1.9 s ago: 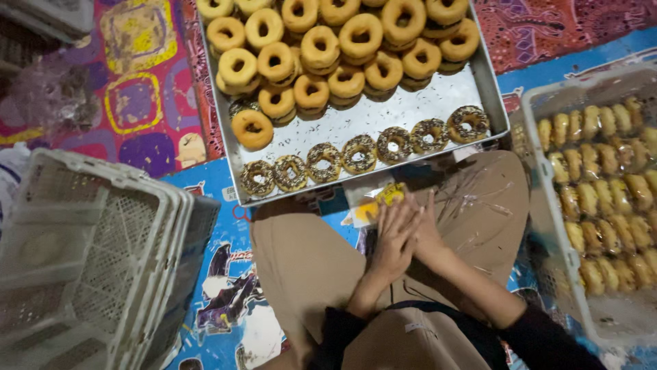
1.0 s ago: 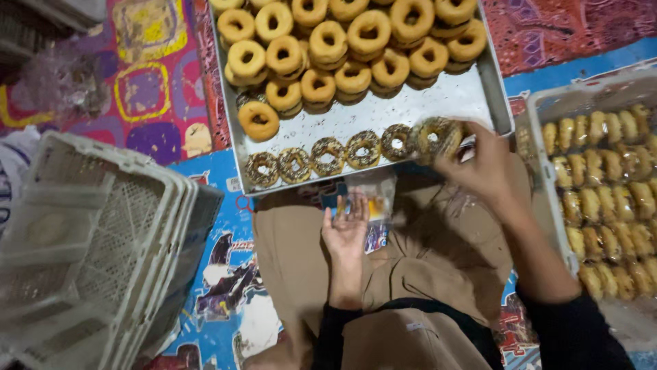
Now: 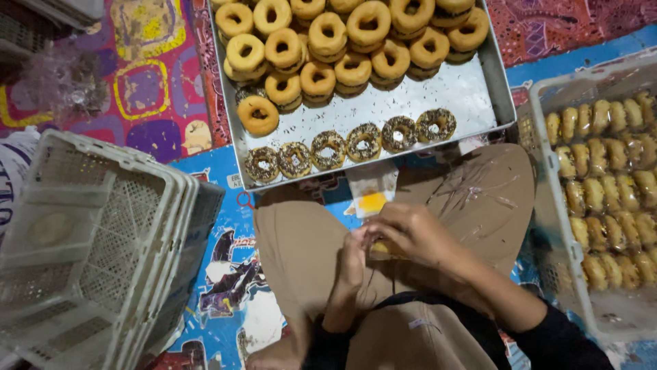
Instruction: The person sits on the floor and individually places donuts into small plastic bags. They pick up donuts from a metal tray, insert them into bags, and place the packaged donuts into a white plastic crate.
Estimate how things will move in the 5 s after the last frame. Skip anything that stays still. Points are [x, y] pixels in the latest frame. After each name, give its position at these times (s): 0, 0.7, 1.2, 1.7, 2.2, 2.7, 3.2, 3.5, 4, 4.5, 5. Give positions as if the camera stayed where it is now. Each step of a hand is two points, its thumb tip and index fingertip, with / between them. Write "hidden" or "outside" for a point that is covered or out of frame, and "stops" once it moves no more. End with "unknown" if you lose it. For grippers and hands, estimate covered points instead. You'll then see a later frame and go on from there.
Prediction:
chocolate sprinkle donut: [382, 247] [357, 249] [364, 232] [324, 229] [323, 205] [326, 197] [331, 186] stops
chocolate sprinkle donut: [436, 125] [436, 125] [436, 125] [436, 125] [436, 125] [436, 125] [436, 125] [436, 125] [424, 138] [339, 195] [398, 257]
clear plastic bag with yellow logo: [380, 245] [358, 245] [359, 230] [322, 228] [323, 207] [326, 198] [331, 186] stops
clear plastic bag with yellow logo: hidden hidden hidden hidden hidden hidden [391, 204] [334, 211] [320, 203] [333, 194] [396, 254]
left hand: [361, 230]/[375, 219] [352, 242]/[363, 224] [322, 246]/[305, 218] [302, 225]/[303, 226] [310, 209]/[299, 208] [349, 187]/[338, 192] [362, 213]/[365, 202] [318, 204]/[324, 201] [295, 197]/[306, 187] [329, 195]/[331, 165] [390, 239]/[393, 231]
right hand: [377, 235]/[373, 221] [414, 211]/[411, 199] [353, 246]/[355, 200] [348, 215]/[347, 223] [365, 197]/[369, 194] [372, 189]/[366, 183] [382, 245]/[376, 210] [443, 144]/[433, 126] [437, 158]/[435, 125] [362, 225]/[369, 191] [379, 227]/[373, 204]

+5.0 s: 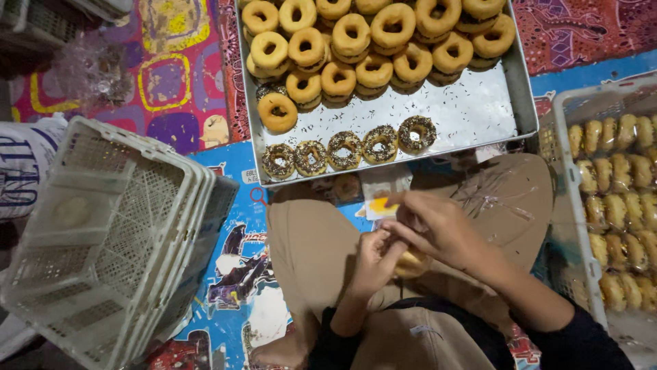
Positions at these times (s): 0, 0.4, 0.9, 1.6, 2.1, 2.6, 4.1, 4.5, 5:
chocolate sprinkle donut: [409, 262] [384, 244] [353, 221] [363, 252] [352, 256] [364, 258] [345, 191] stops
clear plastic bag with yellow logo: [407, 259] [401, 263] [356, 223] [363, 254] [352, 258] [364, 258] [345, 191] stops
clear plastic bag with yellow logo: hidden hidden hidden hidden hidden hidden [412, 209] [372, 223] [317, 235]
left hand: [401, 244]/[404, 236] [390, 258]/[385, 261] [326, 230]/[313, 201] [330, 227]/[345, 235] [331, 219]/[342, 219] [343, 217]/[348, 217] [409, 208]/[413, 205] [342, 206]/[349, 195] [285, 224]/[292, 215]
right hand: [391, 231]/[386, 207] [401, 265]/[382, 236] [419, 237]/[420, 223] [382, 234]/[385, 232] [402, 228]/[409, 228] [391, 232]/[380, 218] [407, 223]/[399, 213] [390, 244]/[380, 230] [436, 170]/[431, 161]

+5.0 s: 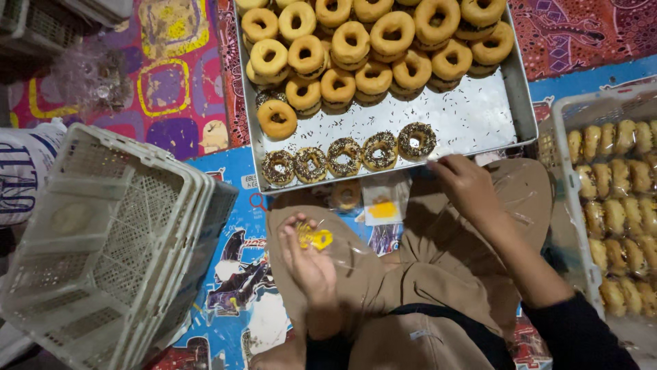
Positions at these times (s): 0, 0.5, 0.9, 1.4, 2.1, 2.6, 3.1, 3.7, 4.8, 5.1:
chocolate sprinkle donut: [416, 142] [416, 142] [416, 142] [416, 142] [384, 220] [344, 208] [393, 293] [371, 280] [331, 275] [321, 267]
clear plastic bag with yellow logo: [318, 241] [318, 246] [316, 250] [324, 244] [325, 198] [339, 207] [391, 290] [372, 275] [331, 277] [320, 267]
left hand: [286, 229]/[293, 220] [288, 233]/[296, 224] [288, 238]/[297, 229] [296, 231]/[303, 221] [306, 195]/[314, 178] [321, 196]/[323, 172] [388, 262]/[390, 263] [365, 273]/[364, 272] [313, 235]/[313, 238] [300, 229]/[301, 231]
right hand: [438, 175]/[433, 166] [439, 210]/[442, 186] [487, 205]/[468, 195] [438, 174]/[445, 157] [395, 243]/[430, 167] [363, 245]/[351, 228] [387, 253]/[384, 234] [427, 241]/[411, 212] [343, 237]/[340, 241] [329, 227]/[332, 231]

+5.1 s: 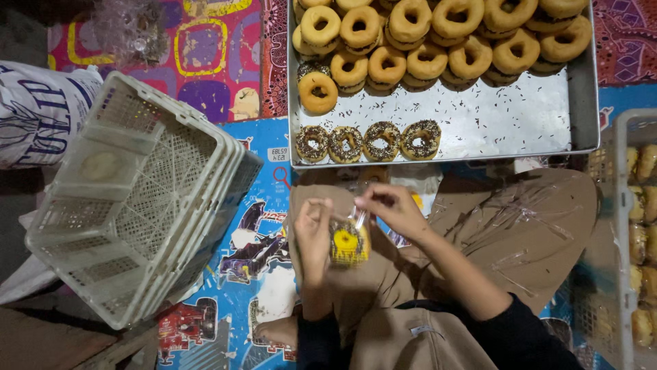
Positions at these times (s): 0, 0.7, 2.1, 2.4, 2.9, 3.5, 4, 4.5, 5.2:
chocolate sprinkle donut: [348, 243] [369, 184] [378, 177] stops
chocolate sprinkle donut: [420, 140] [420, 140] [420, 135] [424, 173] [365, 173] [421, 261] [384, 236] [396, 224] [336, 216]
clear plastic bag with yellow logo: [348, 243] [369, 184] [378, 177] stops
clear plastic bag with yellow logo: hidden hidden [321, 188] [346, 171] [356, 167] [417, 257] [383, 233] [393, 221] [337, 218]
left hand: [329, 202]/[329, 205] [354, 191]/[348, 194] [301, 186]/[307, 177] [325, 169]/[334, 153] [349, 169]/[366, 148] [410, 240]/[418, 229] [378, 231]/[389, 220] [358, 233]/[337, 213] [322, 230]/[322, 227]
right hand: [360, 204]/[362, 208] [409, 184]/[415, 175] [442, 144]/[426, 114] [434, 192]/[447, 153] [389, 200]/[396, 185] [424, 237]/[425, 218] [469, 211]/[457, 180] [383, 241]/[392, 187] [359, 217]/[360, 225]

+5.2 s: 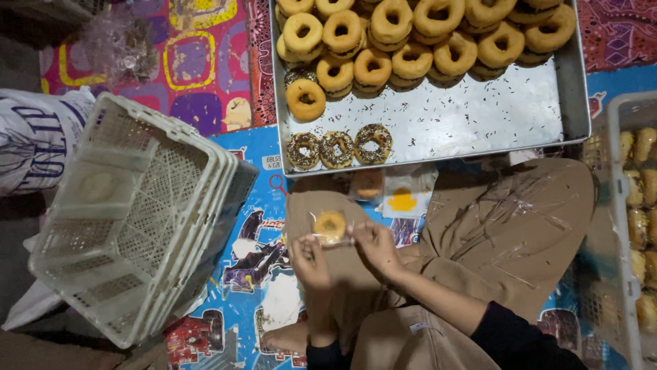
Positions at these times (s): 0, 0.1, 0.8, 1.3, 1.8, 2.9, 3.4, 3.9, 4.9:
chocolate sprinkle donut: hidden hidden hidden [385, 169] hidden outside [650, 190] stops
chocolate sprinkle donut: [368, 184] [368, 184] [393, 188] [499, 218] hidden hidden hidden hidden hidden
chocolate sprinkle donut: [330, 226] [329, 241] [430, 227] [486, 235] [652, 141] stops
clear plastic bag with yellow logo: hidden hidden hidden [385, 169] hidden outside [650, 190] stops
clear plastic bag with yellow logo: [368, 184] [368, 184] [393, 188] [499, 218] hidden hidden hidden hidden hidden
clear plastic bag with yellow logo: [332, 228] [331, 242] [430, 227] [486, 235] [652, 141] stops
left hand: [315, 242]/[316, 239] [317, 249]/[313, 245] [396, 200]/[390, 183] [447, 187]/[465, 192] [382, 176]/[384, 159] [554, 228]/[578, 186] [472, 273]/[472, 269] [332, 263]/[332, 259] [373, 239]/[366, 225]
right hand: [352, 227]/[353, 234] [356, 240]/[358, 238] [437, 225]/[440, 205] [525, 224]/[533, 199] outside outside outside [467, 221]/[456, 214] [399, 235]/[392, 225]

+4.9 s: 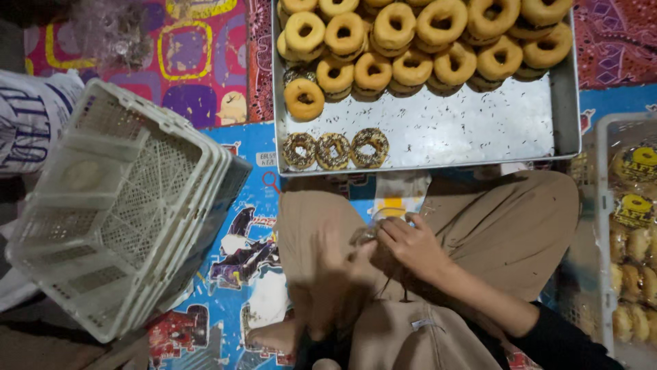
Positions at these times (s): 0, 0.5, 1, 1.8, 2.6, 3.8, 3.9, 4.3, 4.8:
chocolate sprinkle donut: [369, 148] [369, 148] [370, 141] [354, 187] [413, 277] [367, 265] [360, 259] [332, 227] hidden
clear plastic bag with yellow logo: [372, 232] [340, 217] [291, 210] [346, 191] [413, 281] [365, 271] [359, 263] [332, 228] hidden
left hand: [368, 246]/[362, 231] [316, 223]/[319, 204] [265, 209]/[273, 194] [336, 188]/[341, 158] [402, 256]/[408, 244] [332, 229]/[340, 237] [324, 220]/[332, 228] [315, 231]/[315, 237] [355, 178]/[351, 171]
right hand: [394, 242]/[387, 231] [358, 266]/[351, 224] [358, 165]/[385, 135] [375, 223]/[377, 185] [415, 266]/[399, 241] [367, 228]/[361, 219] [365, 212]/[365, 216] [352, 225]/[352, 236] [396, 189]/[396, 181]

